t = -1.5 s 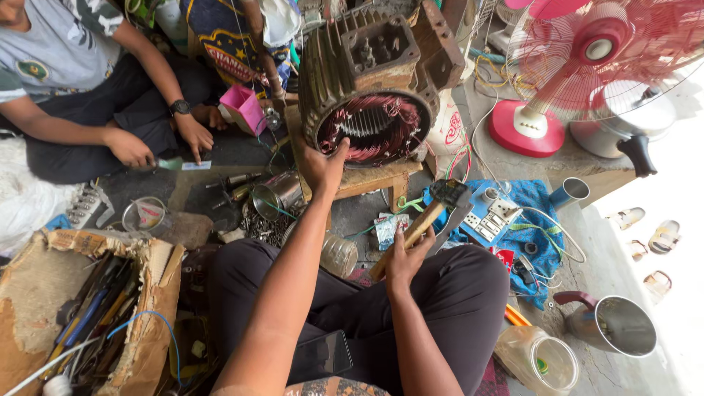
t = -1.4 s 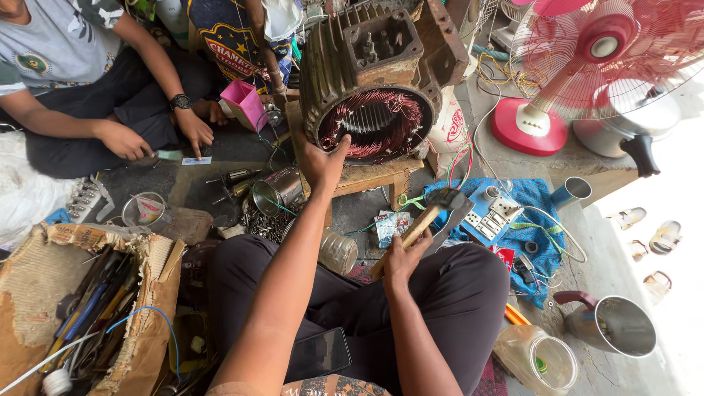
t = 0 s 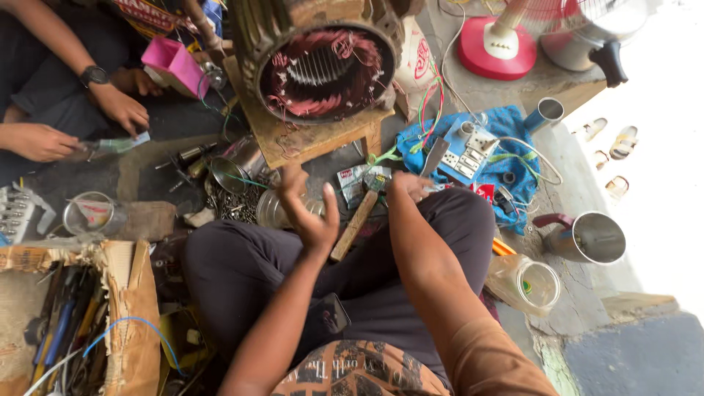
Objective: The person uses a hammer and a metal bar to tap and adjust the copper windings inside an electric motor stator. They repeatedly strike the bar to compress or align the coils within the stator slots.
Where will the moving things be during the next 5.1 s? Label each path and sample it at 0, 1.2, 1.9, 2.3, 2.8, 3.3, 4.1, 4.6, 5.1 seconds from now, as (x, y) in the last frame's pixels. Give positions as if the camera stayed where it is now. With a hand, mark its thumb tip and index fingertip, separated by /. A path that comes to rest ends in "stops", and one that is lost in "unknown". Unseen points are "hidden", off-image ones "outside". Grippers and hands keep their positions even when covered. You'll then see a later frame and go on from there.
long flat dark metal bar: (421, 185) (336, 253) (333, 247) (328, 239) (332, 156) (334, 132) (333, 136) (335, 144) (330, 144)
flat-headed steel tamping tool: hidden hidden hidden hidden (504, 146) (509, 145) (350, 88) (419, 132) (354, 104)
left hand: (326, 185)/(295, 167) (349, 310)/(348, 300) (349, 293)/(347, 289) (345, 287)/(346, 285) (348, 180)/(354, 188) (335, 133)/(350, 150) (337, 143)/(350, 152) (341, 156)/(354, 167) (343, 164)/(359, 183)
right hand: (399, 171)/(432, 180) (437, 214)/(442, 219) (430, 218)/(436, 223) (432, 201)/(438, 207) (504, 126)/(486, 135) (495, 138)/(509, 122) (366, 108)/(354, 80) (401, 112)/(391, 95) (371, 112)/(361, 95)

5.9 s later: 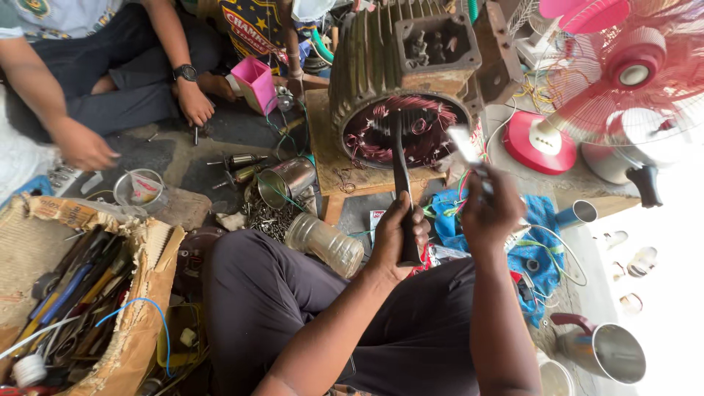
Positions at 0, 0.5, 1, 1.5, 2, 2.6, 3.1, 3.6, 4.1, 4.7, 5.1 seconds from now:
long flat dark metal bar: (403, 185) (407, 176) (408, 171) (409, 196) (405, 174) (407, 175) (409, 167) (409, 174) (411, 170) (412, 186) (404, 178)
flat-headed steel tamping tool: (473, 157) (520, 180) (430, 157) (442, 157) (527, 148) (507, 156) (444, 129) (442, 133) (446, 132) (430, 151) (443, 138)
left hand: (401, 194)/(408, 204) (406, 183)/(417, 203) (409, 183)/(418, 195) (411, 201)/(420, 201) (401, 182)/(411, 195) (404, 183)/(415, 202) (406, 168)/(415, 177) (410, 179)/(419, 189) (409, 162)/(417, 167) (416, 199)/(422, 209) (411, 184)/(414, 193)
right hand: (479, 176)/(482, 164) (486, 175)/(493, 167) (445, 181)/(443, 158) (445, 168)/(448, 153) (525, 169)/(525, 160) (485, 148)/(488, 131) (457, 138)/(452, 130) (453, 151)/(449, 147) (453, 139)/(451, 127) (438, 168)/(440, 156) (447, 156)/(452, 144)

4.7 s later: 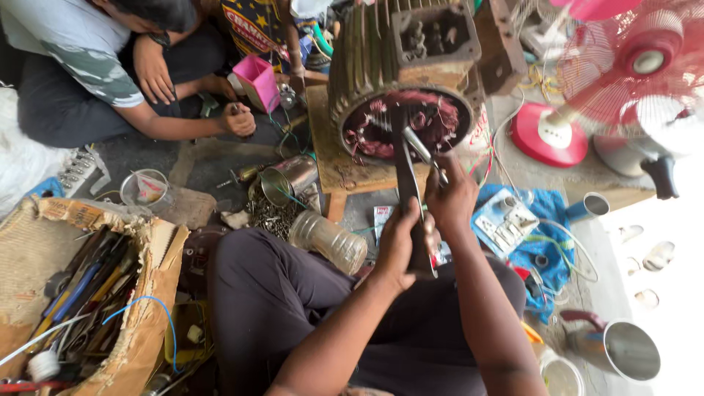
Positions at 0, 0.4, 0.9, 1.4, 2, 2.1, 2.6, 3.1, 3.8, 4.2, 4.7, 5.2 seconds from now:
long flat dark metal bar: (407, 189) (399, 182) (396, 182) (400, 190) (399, 206) (398, 217) (397, 180) (398, 189) (392, 181) (398, 185) stops
flat-headed steel tamping tool: (425, 154) (436, 141) (415, 153) (414, 154) (412, 158) (427, 167) (434, 154) (410, 155) (423, 148) (407, 154) (429, 148) (415, 146)
left hand: (411, 201)/(417, 211) (406, 187)/(410, 196) (402, 190)/(410, 200) (404, 208)/(414, 222) (403, 232)/(409, 245) (407, 231)/(412, 240) (403, 182)/(406, 190) (401, 205)/(411, 211) (395, 187)/(402, 204) (402, 195)/(408, 200) (398, 198)/(398, 206) (396, 196)/(399, 204)
right hand: (434, 171)/(435, 159) (442, 158)/(445, 146) (425, 167)/(422, 155) (426, 171)/(424, 161) (423, 181)/(419, 173) (438, 175)/(439, 171) (438, 174)/(440, 164) (420, 178)/(418, 170) (429, 161)/(430, 152) (417, 170)/(417, 158) (433, 163)/(435, 148) (429, 173)/(428, 166)

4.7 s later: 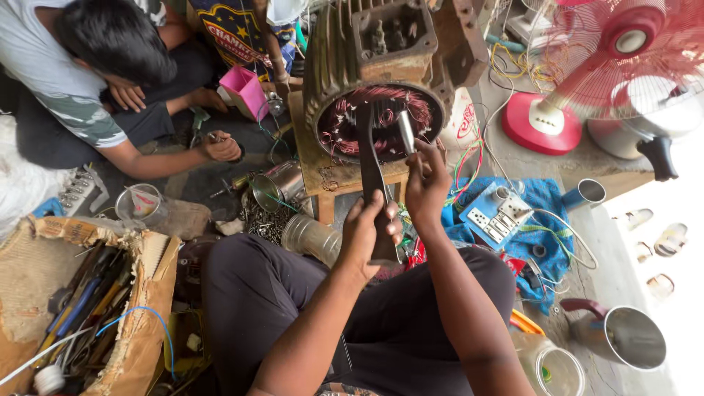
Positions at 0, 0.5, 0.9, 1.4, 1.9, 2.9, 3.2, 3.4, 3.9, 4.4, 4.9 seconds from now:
long flat dark metal bar: (373, 183) (374, 182) (367, 212) (383, 198) (396, 169) (398, 166) (401, 172) (398, 177) (409, 167) (407, 183) (400, 191)
flat-headed steel tamping tool: (409, 141) (394, 140) (390, 169) (433, 165) (421, 158) (402, 128) (414, 118) (394, 138) (414, 124) (417, 130) (402, 131)
left hand: (378, 191)/(379, 199) (375, 189)/(379, 197) (370, 218)/(378, 219) (377, 207)/(388, 230) (390, 175)/(405, 180) (395, 172)/(405, 192) (402, 185)/(413, 192) (397, 187)/(409, 196) (405, 168)/(421, 173) (403, 188)/(417, 196) (402, 202)/(414, 222)
right hand: (414, 155)/(415, 140) (411, 166)/(408, 158) (402, 166)/(402, 154) (435, 183)/(441, 170) (434, 168)/(432, 159) (428, 140)/(412, 125) (438, 133)/(421, 120) (411, 148)/(401, 134) (430, 132)/(422, 120) (433, 140)/(424, 130) (419, 146)/(416, 142)

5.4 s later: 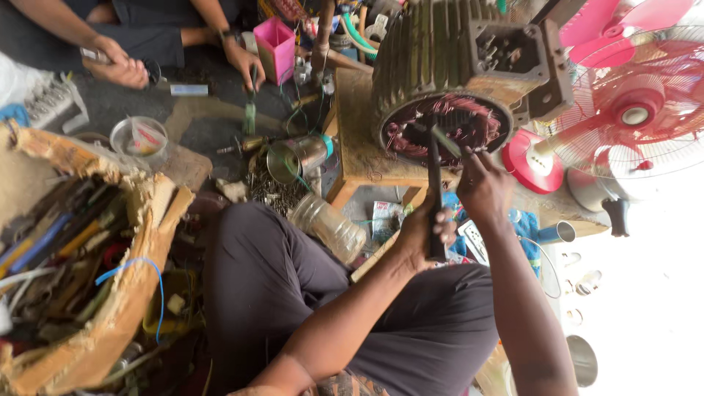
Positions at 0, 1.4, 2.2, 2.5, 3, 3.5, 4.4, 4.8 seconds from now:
long flat dark metal bar: (435, 190) (435, 187) (437, 181) (437, 187) (436, 190) (437, 193) (439, 217) (433, 209)
flat-headed steel tamping tool: (453, 148) (477, 158) (448, 136) (449, 142) (452, 138) (469, 140) (458, 158) (453, 142)
left hand: (430, 196)/(441, 213) (429, 195)/(439, 208) (431, 183)/(443, 196) (430, 192)/(443, 206) (434, 205)/(447, 223) (431, 202)/(445, 212) (433, 221)/(447, 237) (428, 218)/(441, 236)
right hand: (472, 167)/(465, 152) (487, 174)/(487, 172) (456, 158)/(455, 151) (454, 162)/(456, 148) (458, 160)/(454, 144) (478, 157)/(478, 146) (461, 171)/(465, 154) (456, 170)/(464, 141)

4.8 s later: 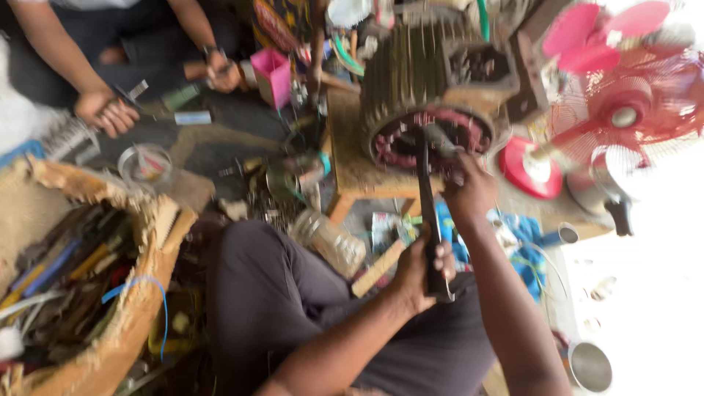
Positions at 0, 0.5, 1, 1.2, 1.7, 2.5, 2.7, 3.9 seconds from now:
long flat dark metal bar: (429, 213) (439, 199) (442, 199) (441, 203) (442, 198) (440, 206) (439, 192) (443, 203)
flat-headed steel tamping tool: (445, 150) (469, 182) (460, 157) (454, 160) (455, 154) (448, 151) (453, 148) (451, 145)
left hand: (425, 222)/(438, 239) (434, 203)/(446, 210) (436, 201)/(448, 208) (436, 204)/(449, 213) (435, 187)/(448, 198) (437, 210)/(453, 221) (432, 192)/(445, 201) (437, 218)/(451, 240)
right hand: (450, 176)/(455, 148) (480, 196)/(482, 186) (476, 168)/(470, 160) (467, 169)/(463, 162) (459, 150)/(454, 140) (459, 158)/(455, 154) (465, 159)/(462, 158) (463, 167)/(464, 155)

